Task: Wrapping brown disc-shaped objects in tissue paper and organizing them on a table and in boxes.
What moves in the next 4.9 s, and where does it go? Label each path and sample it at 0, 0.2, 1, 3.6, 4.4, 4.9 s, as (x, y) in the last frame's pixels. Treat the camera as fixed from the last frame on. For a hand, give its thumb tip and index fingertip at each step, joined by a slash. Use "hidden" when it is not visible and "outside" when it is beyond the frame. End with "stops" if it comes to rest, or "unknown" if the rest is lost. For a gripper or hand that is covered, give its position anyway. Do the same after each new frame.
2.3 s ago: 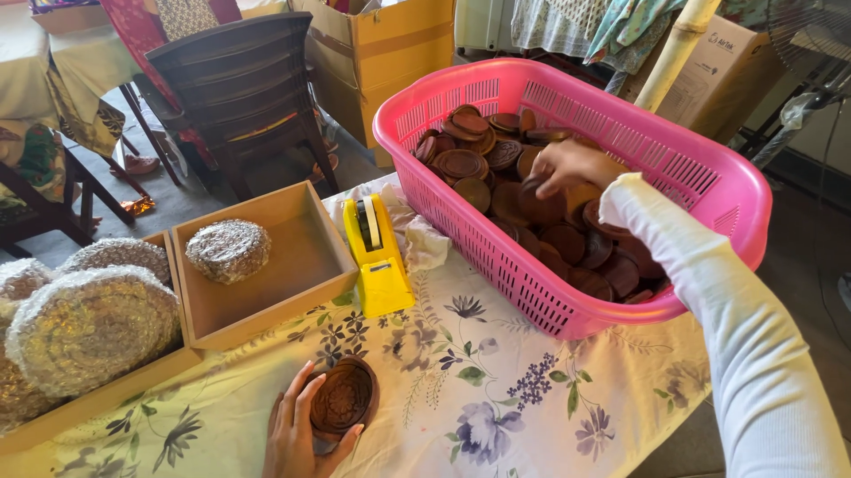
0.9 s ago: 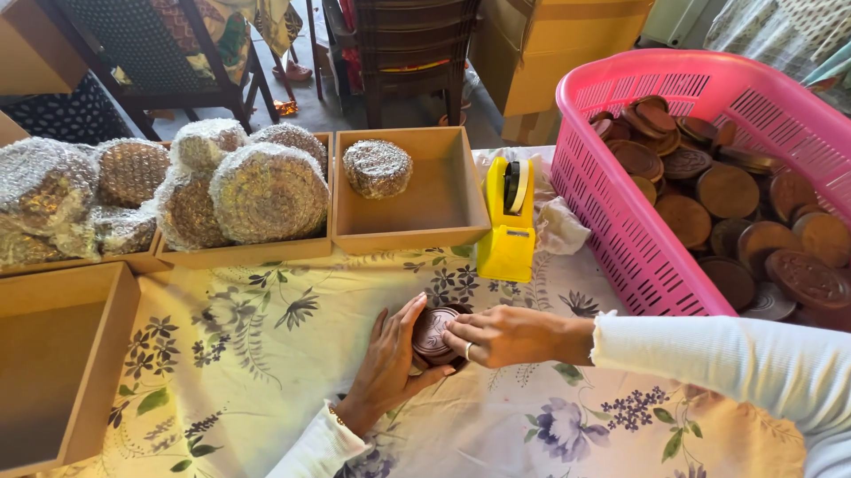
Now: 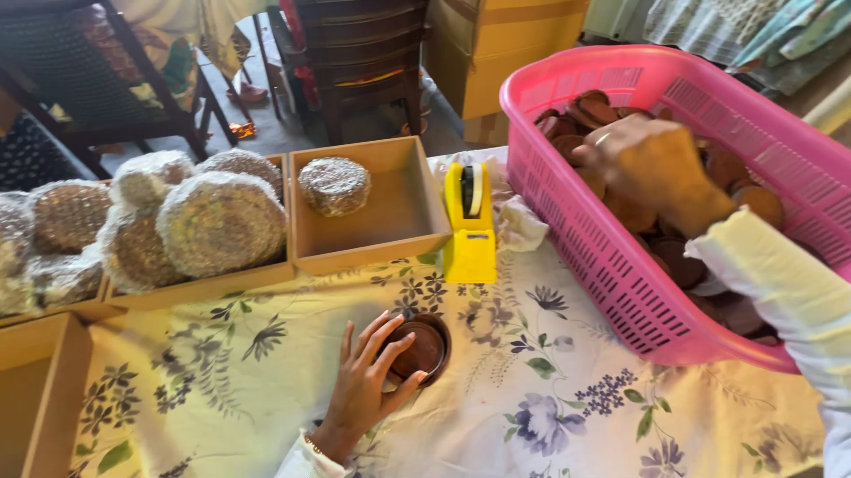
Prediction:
wooden coaster holder: (419, 351) (418, 348) (409, 345) hidden (393, 350) (420, 324)
right hand: (585, 154)/(603, 149) (674, 138)/(695, 133) (625, 208)/(649, 179) (713, 233)/(712, 216) (696, 250)/(718, 219) (652, 208)/(675, 123)

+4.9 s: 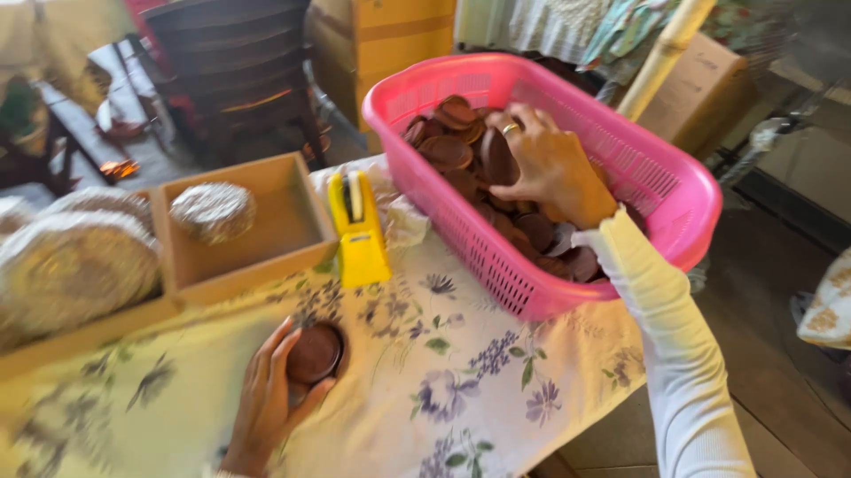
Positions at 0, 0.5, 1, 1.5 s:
wooden coaster holder: (316, 355) (306, 356) (295, 369) (296, 374)
dark wooden coasters: (499, 157) (296, 345) (293, 321) (288, 352)
left hand: (329, 379)/(292, 330) (318, 402)/(235, 325) (309, 390)/(244, 339) (317, 409)/(244, 336)
right hand: (501, 205)/(501, 131) (318, 381)/(276, 329) (297, 358)/(253, 266) (316, 389)/(261, 328)

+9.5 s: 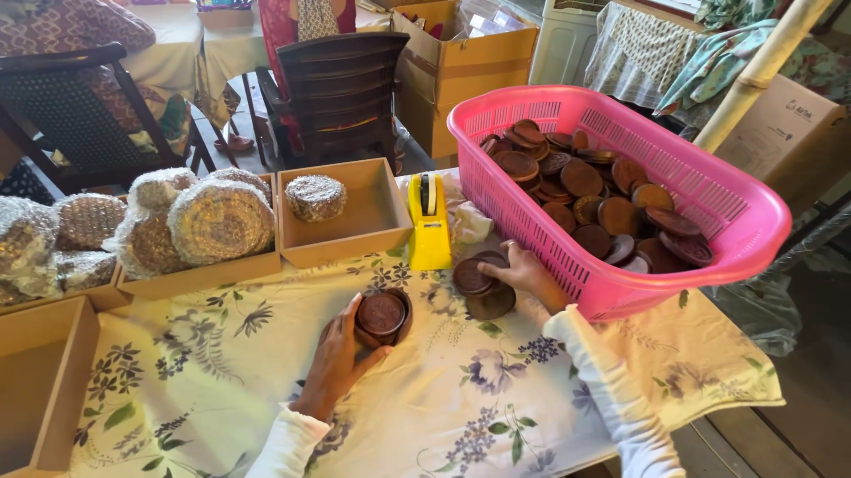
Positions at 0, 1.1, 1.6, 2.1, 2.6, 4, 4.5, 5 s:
bunch of wooden coasters: (484, 283) (503, 279) (501, 288) stops
glossy wooden coaster: hidden (484, 294) (490, 296) (384, 302) (388, 310) (385, 309) hidden hidden
dark carved wooden coaster: hidden hidden hidden hidden (456, 280) (428, 290) (382, 308) (386, 305)
left hand: (391, 349)/(355, 294) (388, 348)/(358, 292) (386, 346)/(358, 293) (389, 352)/(355, 296) (388, 354)/(380, 310) (387, 346)/(352, 295) stops
right hand: (482, 267)/(506, 242) (471, 314)/(494, 276) (505, 276)/(512, 276) (397, 283)/(397, 274) (453, 283)/(456, 265) (443, 274)/(437, 265) (392, 338)/(381, 293) (388, 342)/(385, 289)

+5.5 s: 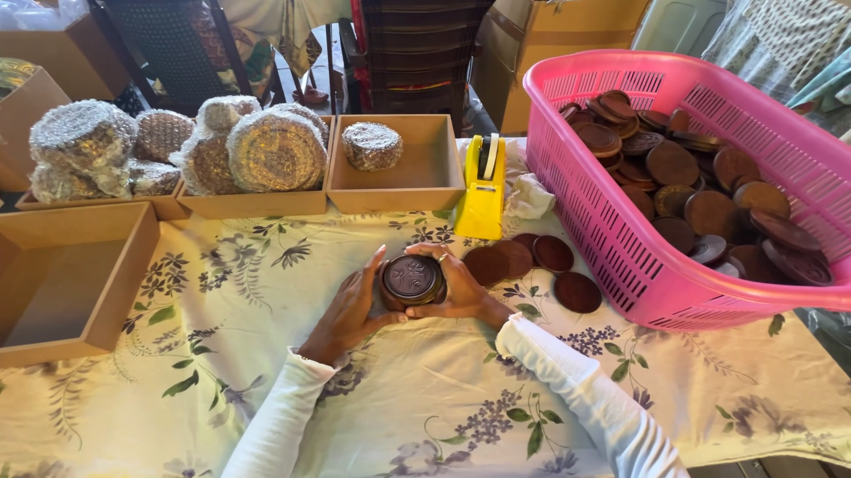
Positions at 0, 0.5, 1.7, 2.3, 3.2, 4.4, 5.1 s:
wooden coaster holder: (412, 287) (405, 293) (389, 289) (388, 282) (378, 270) (379, 270) (332, 248)
dark carved wooden coaster: (410, 276) (433, 242) stops
left hand: (407, 319)/(381, 247) (414, 326)/(386, 250) (398, 325)/(378, 248) (389, 316)/(376, 251) (382, 306)/(362, 239) (391, 309)/(382, 242) (345, 276)/(303, 233)
right hand: (410, 313)/(413, 250) (415, 272)/(438, 227) (396, 325)/(398, 258) (402, 310)/(402, 255) (438, 263)/(449, 224) (411, 277)/(415, 253) (430, 256)/(435, 238)

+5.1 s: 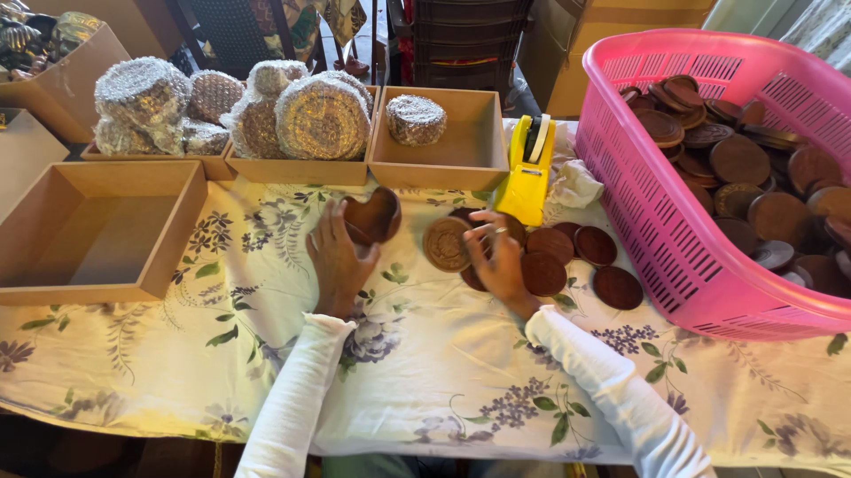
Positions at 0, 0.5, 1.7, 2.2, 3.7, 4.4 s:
light brown carved coaster: (448, 244) hidden (480, 239) stops
dark carved wooden coaster: (464, 218) (465, 223) (448, 229) (453, 230) hidden hidden
left hand: (381, 247)/(344, 200) (457, 263)/(454, 218) (467, 275)/(429, 201) (465, 270)/(450, 219) (479, 278)/(471, 237) (434, 230)/(445, 226)
right hand: (467, 235)/(474, 217) (451, 247)/(461, 219) (509, 236)/(503, 218) (556, 217)/(563, 207) (521, 224)/(515, 204) (555, 188)/(561, 169)

